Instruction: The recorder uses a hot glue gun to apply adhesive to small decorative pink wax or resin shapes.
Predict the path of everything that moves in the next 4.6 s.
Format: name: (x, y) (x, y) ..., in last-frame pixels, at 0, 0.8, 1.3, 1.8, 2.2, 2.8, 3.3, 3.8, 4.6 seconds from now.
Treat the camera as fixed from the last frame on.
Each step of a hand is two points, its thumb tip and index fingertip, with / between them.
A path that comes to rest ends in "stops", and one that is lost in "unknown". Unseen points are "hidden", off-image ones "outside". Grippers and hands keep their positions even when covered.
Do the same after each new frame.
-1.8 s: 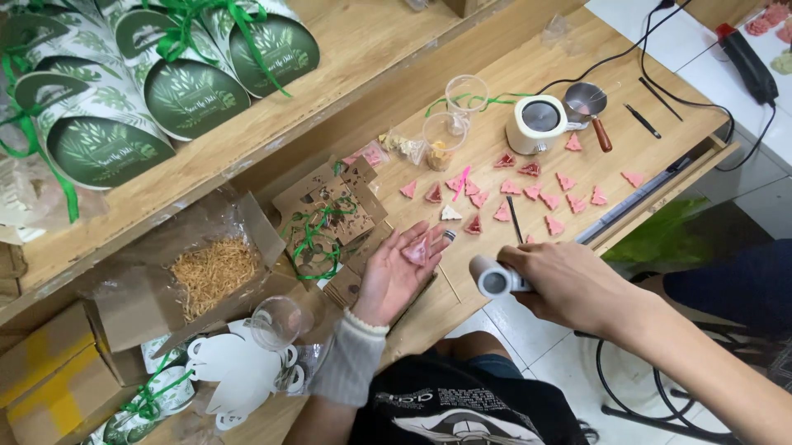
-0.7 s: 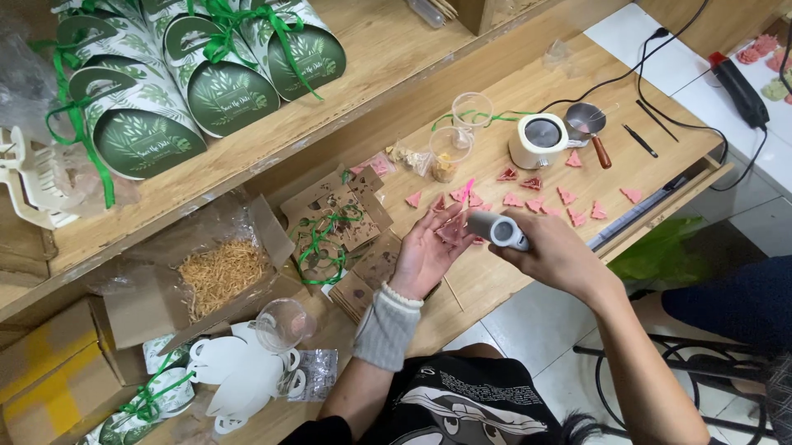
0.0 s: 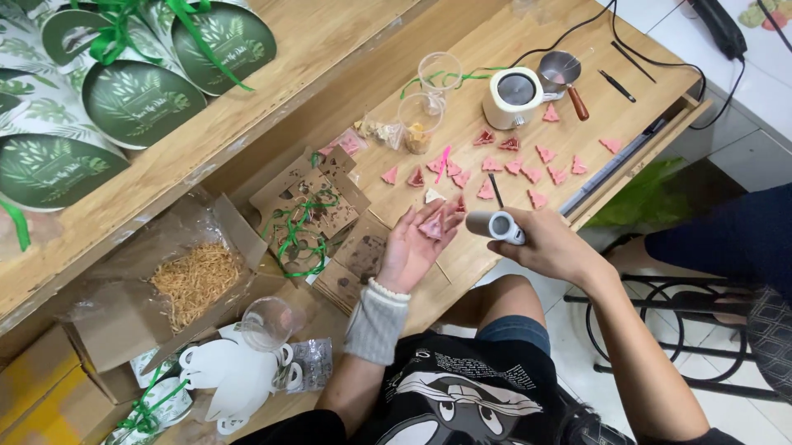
gray handheld torch gun: (496, 226) (497, 204) (487, 198) (488, 196) (488, 196) (490, 190) (491, 195) (486, 196) (482, 204)
pink tree-shaped wax piece: (432, 226) (429, 223) (430, 234) (426, 237) (429, 234) (432, 229) (436, 226) (434, 228) (445, 211)
left hand: (412, 207)/(442, 202) (403, 217)/(424, 199) (405, 234)/(422, 212) (401, 236)/(417, 214) (404, 233)/(421, 211) (407, 227)/(424, 207) (411, 221)/(429, 203) (411, 225)/(428, 205) (422, 206)/(440, 188)
right hand: (492, 248)/(495, 225) (505, 218)/(504, 206) (498, 211)/(489, 197) (500, 208)/(493, 195) (502, 209)/(495, 197) (503, 204)/(498, 191) (504, 209)/(497, 195) (499, 210)/(491, 197) (496, 217)/(488, 205)

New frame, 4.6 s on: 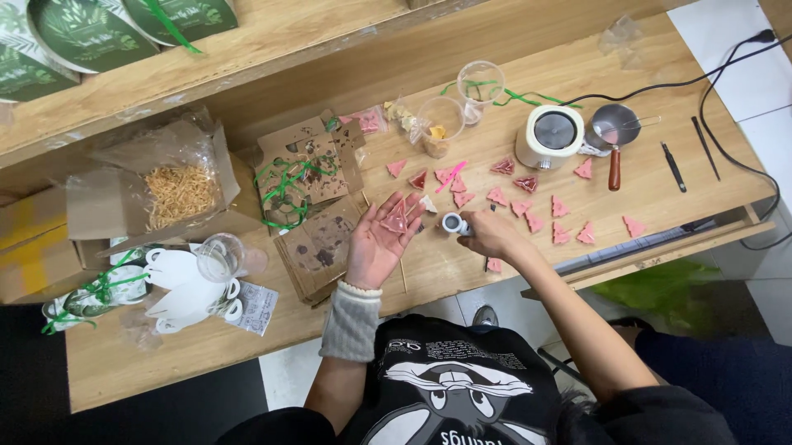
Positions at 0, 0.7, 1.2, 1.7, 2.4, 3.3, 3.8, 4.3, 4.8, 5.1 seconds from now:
gray handheld torch gun: (454, 224) (459, 212) (459, 220) (449, 227) (562, 161) (563, 178) (567, 178) (565, 179) stops
pink tree-shaped wax piece: (395, 219) (384, 221) (395, 220) (395, 218) (426, 224) (445, 213) stops
left hand: (373, 205)/(400, 194) (363, 208)/(391, 196) (376, 206)/(403, 195) (373, 203)/(401, 194) (404, 212)/(429, 200) (424, 198)/(449, 188) stops
right hand: (461, 242)/(461, 227) (466, 230)/(468, 213) (466, 239)/(463, 221) (456, 248)/(452, 230) (560, 184)/(562, 168) (563, 195)/(562, 181) (569, 198)/(564, 180) (568, 199)/(563, 183) (560, 199)/(563, 189) (559, 199)/(561, 189)

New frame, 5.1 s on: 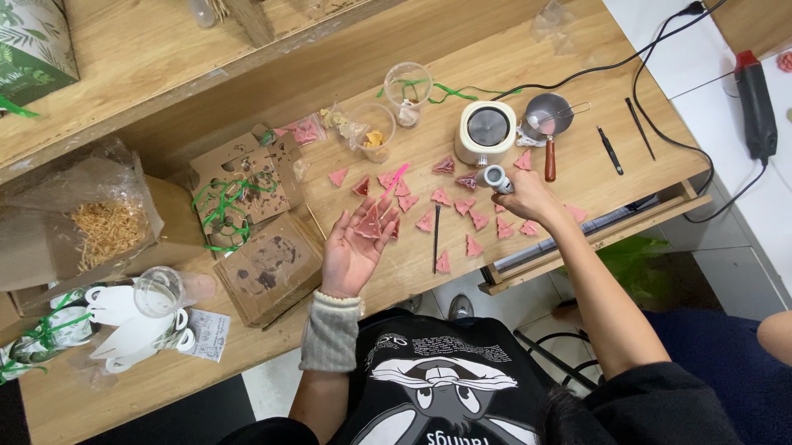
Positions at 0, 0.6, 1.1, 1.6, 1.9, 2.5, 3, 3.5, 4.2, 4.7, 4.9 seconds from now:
gray handheld torch gun: (495, 178) (497, 180) (470, 161) (462, 161) (463, 162) (463, 163) (465, 164) (451, 163) (369, 178) stops
pink tree-shaped wax piece: (369, 224) (371, 222) (351, 233) (349, 232) (348, 232) (348, 232) (348, 231) (329, 234) (284, 268) stops
left hand: (345, 211)/(371, 200) (349, 209)/(375, 197) (327, 222)/(353, 207) (325, 222)/(351, 208) (324, 221)/(351, 207) (325, 220)/(351, 206) (325, 221)/(350, 206) (305, 225)/(329, 209) (258, 269)/(278, 244) stops
right hand: (495, 199)/(498, 187) (499, 201)/(498, 183) (470, 182)/(469, 163) (463, 182)/(465, 167) (463, 183)/(465, 168) (465, 185)/(465, 170) (468, 185)/(464, 167) (453, 185)/(454, 170) (378, 197)/(377, 181) stops

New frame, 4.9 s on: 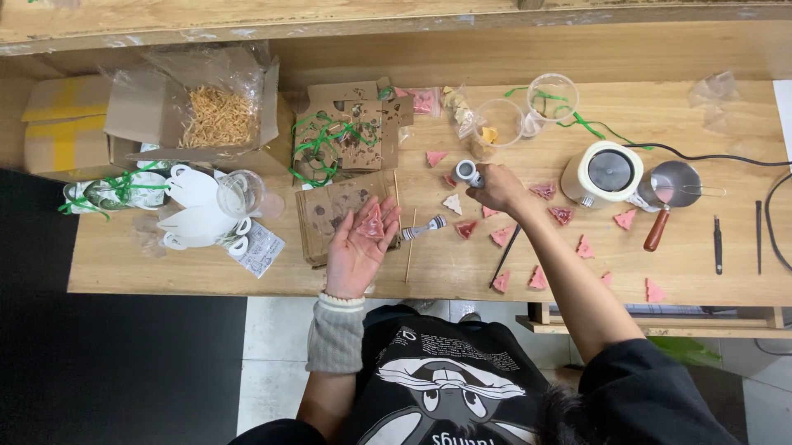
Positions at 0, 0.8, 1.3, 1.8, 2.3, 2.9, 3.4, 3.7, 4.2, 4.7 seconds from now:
gray handheld torch gun: (468, 173) (586, 198) (574, 193) (585, 215) (592, 224) (588, 222) (585, 219) (586, 226) (624, 273) (625, 285)
pink tree-shaped wax piece: (371, 222) (415, 214) (426, 213) (436, 212) (460, 218) (460, 219) (458, 221) (465, 225) (504, 229) (517, 227)
left hand: (349, 212)/(375, 198) (397, 198)/(424, 192) (408, 198)/(436, 191) (419, 196)/(446, 190) (445, 199)/(472, 195) (445, 201)/(471, 196) (442, 202)/(469, 198) (451, 205)/(477, 203) (502, 203)/(523, 215) (521, 200)/(537, 217)
right hand: (469, 194)/(474, 179) (574, 219)/(576, 208) (564, 213)/(567, 204) (573, 234)/(579, 223) (581, 245)/(590, 238) (579, 242)/(587, 235) (576, 241)/(584, 235) (577, 246)/(582, 233) (609, 284)/(617, 274) (611, 295)/(616, 287)

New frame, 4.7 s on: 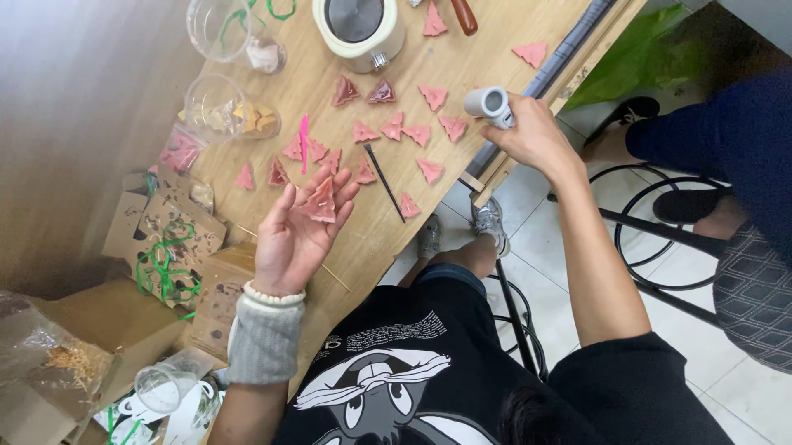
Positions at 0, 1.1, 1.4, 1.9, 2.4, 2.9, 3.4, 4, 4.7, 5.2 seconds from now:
gray handheld torch gun: (491, 105) (380, 95) (380, 83) (322, 142) (324, 169) (295, 194) (279, 253) (239, 219) (189, 300) (231, 248)
pink tree-shaped wax piece: (319, 203) (258, 260) (263, 280) (244, 308) (234, 321) (231, 301) (218, 253) (232, 236) (211, 308) (218, 302)
left hand: (288, 183)/(330, 166) (234, 251)/(257, 220) (244, 273)/(260, 242) (228, 308)/(236, 275) (221, 319)/(227, 287) (215, 296)/(221, 265) (201, 246)/(209, 208) (215, 230)/(233, 189) (243, 283)/(206, 281) (260, 256)/(211, 267)
right hand: (485, 132)/(489, 112) (393, 123)/(398, 106) (391, 112)/(386, 90) (340, 161)/(337, 140) (344, 184)/(335, 167) (309, 218)/(295, 195) (280, 278)/(271, 258) (262, 247)/(260, 222) (214, 314)/(208, 294) (253, 266)/(243, 250)

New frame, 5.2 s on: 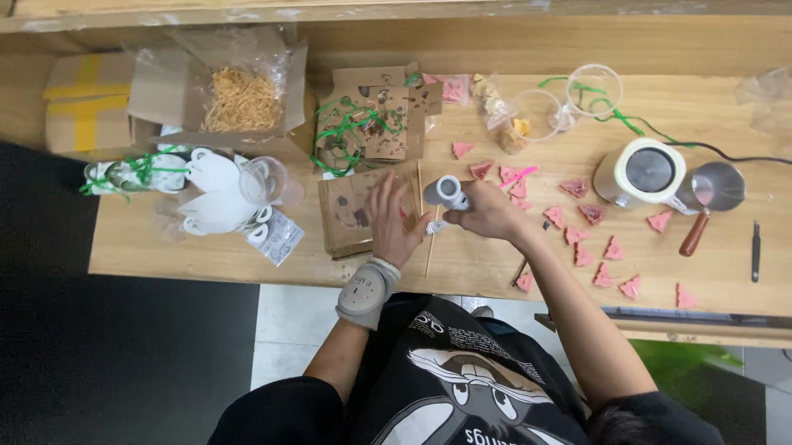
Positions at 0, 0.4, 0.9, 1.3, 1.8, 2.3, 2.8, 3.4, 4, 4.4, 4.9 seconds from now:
gray handheld torch gun: (447, 193) (560, 221) (578, 232) (626, 196) (580, 215) (570, 209) (576, 206) (570, 202) (554, 204) (561, 185) (546, 196)
pink tree-shaped wax piece: hidden (497, 230) (524, 206) (543, 171) (512, 171) (516, 168) (523, 167) (518, 167) (517, 166) (517, 169) (515, 182)
left hand: (431, 214)/(404, 184) (500, 248)/(492, 222) (535, 220)/(524, 199) (533, 182)/(535, 154) (520, 187)/(507, 159) (468, 161)/(504, 146) (475, 159)/(511, 144) (470, 157)/(508, 143) (471, 155)/(509, 145) (475, 152)/(512, 150) (488, 164)/(519, 172)
right hand: (448, 218)/(446, 202) (545, 245)/(552, 241) (566, 255)/(567, 232) (604, 221)/(621, 202) (562, 242)/(573, 214) (552, 233)/(565, 207) (559, 229)/(579, 214) (552, 227)/(572, 210) (542, 227)/(552, 202) (569, 215)/(578, 184) (543, 224)/(563, 202)

